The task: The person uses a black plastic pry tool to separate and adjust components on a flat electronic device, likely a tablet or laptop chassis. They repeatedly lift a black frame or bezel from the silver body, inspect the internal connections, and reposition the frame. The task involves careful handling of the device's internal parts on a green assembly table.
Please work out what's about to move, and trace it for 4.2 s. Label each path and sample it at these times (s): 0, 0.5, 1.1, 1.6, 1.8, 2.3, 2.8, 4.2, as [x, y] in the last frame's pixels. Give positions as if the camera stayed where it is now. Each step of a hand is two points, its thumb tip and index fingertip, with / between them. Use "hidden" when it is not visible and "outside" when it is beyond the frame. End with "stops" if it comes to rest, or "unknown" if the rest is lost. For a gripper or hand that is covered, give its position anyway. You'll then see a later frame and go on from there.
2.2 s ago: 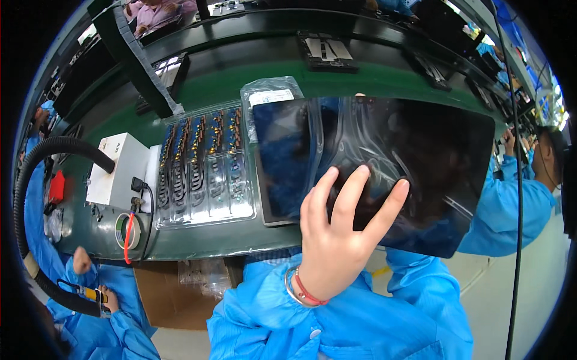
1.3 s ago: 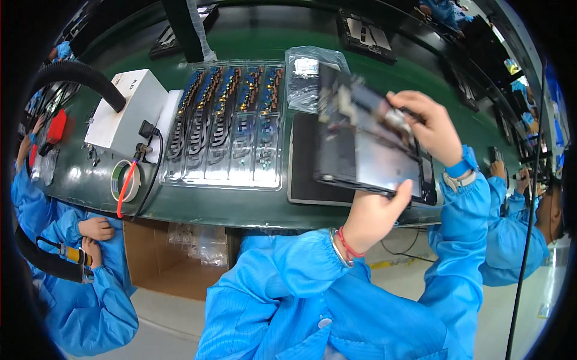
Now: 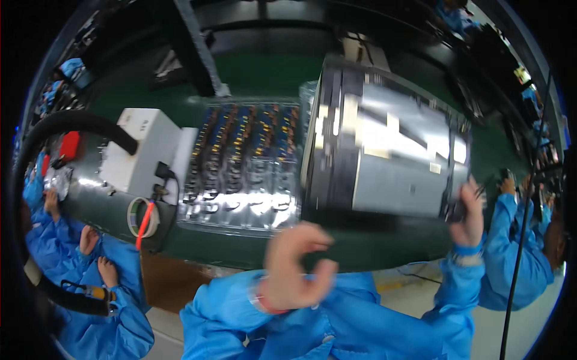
tablet with black frame and silver interior: [392, 144] [275, 38] [252, 51] [236, 32] stops
flat black padded tray: [379, 217] [276, 57] [255, 73] [240, 54] stops
black plastic pry tool: [477, 193] hidden hidden [397, 98] [378, 162] [341, 191] [342, 190] [338, 194]
left hand: [337, 266]/[338, 232] [379, 288]/[406, 267] [384, 280]/[407, 263] [375, 284]/[401, 266] [369, 278]/[386, 271] [361, 283]/[372, 280] [357, 285]/[372, 281] [356, 286]/[373, 281]
right hand: [460, 185]/[453, 162] [316, 36]/[322, 44] [293, 48]/[299, 53] [375, 117]/[369, 107] [366, 172]/[367, 158] [344, 200]/[342, 182] [345, 199]/[341, 185] [345, 202]/[340, 192]

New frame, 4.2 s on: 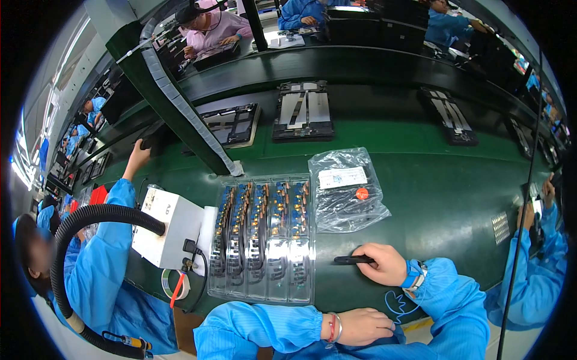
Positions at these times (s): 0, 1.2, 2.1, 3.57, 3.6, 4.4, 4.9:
tablet with black frame and silver interior: [303, 111] [324, 75] [380, 287] [377, 276] stops
black plastic pry tool: [353, 260] [401, 320] [332, 342] [395, 211] [395, 211] [405, 289] [164, 329]
left hand: [374, 338]/[391, 333] [388, 338]/[408, 327] outside [374, 252]/[360, 229] [374, 252]/[360, 229] [363, 269]/[356, 243] [162, 348]/[158, 341]
right hand: [360, 267]/[355, 258] [367, 80]/[356, 62] [348, 318]/[337, 312] [379, 217]/[379, 208] [379, 217]/[379, 207] [380, 290]/[378, 276] [153, 337]/[155, 335]

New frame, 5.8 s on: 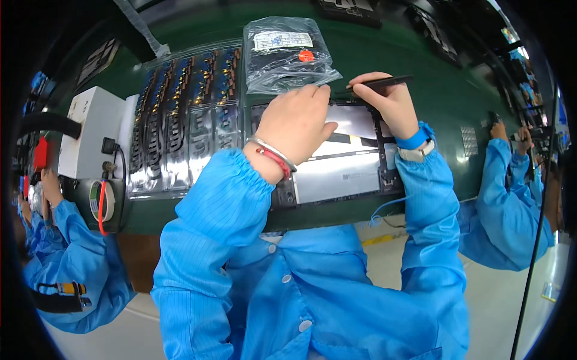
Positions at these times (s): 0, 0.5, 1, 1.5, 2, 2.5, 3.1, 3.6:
black plastic pry tool: [382, 83] [380, 102] [380, 105] [377, 102] [414, 99] [416, 167] [419, 186] [410, 193]
left hand: [333, 124]/[327, 92] [332, 132]/[334, 97] [328, 133]/[323, 77] [326, 132]/[322, 77] [327, 134]/[327, 85] [274, 223]/[256, 199] [168, 87]/[168, 80] [180, 88]/[179, 81]
right hand: [357, 88]/[354, 83] [354, 108]/[351, 100] [357, 110]/[353, 102] [355, 107]/[350, 98] [383, 94]/[377, 88] [409, 165]/[409, 158] [409, 165]/[405, 156] [396, 173]/[392, 165]

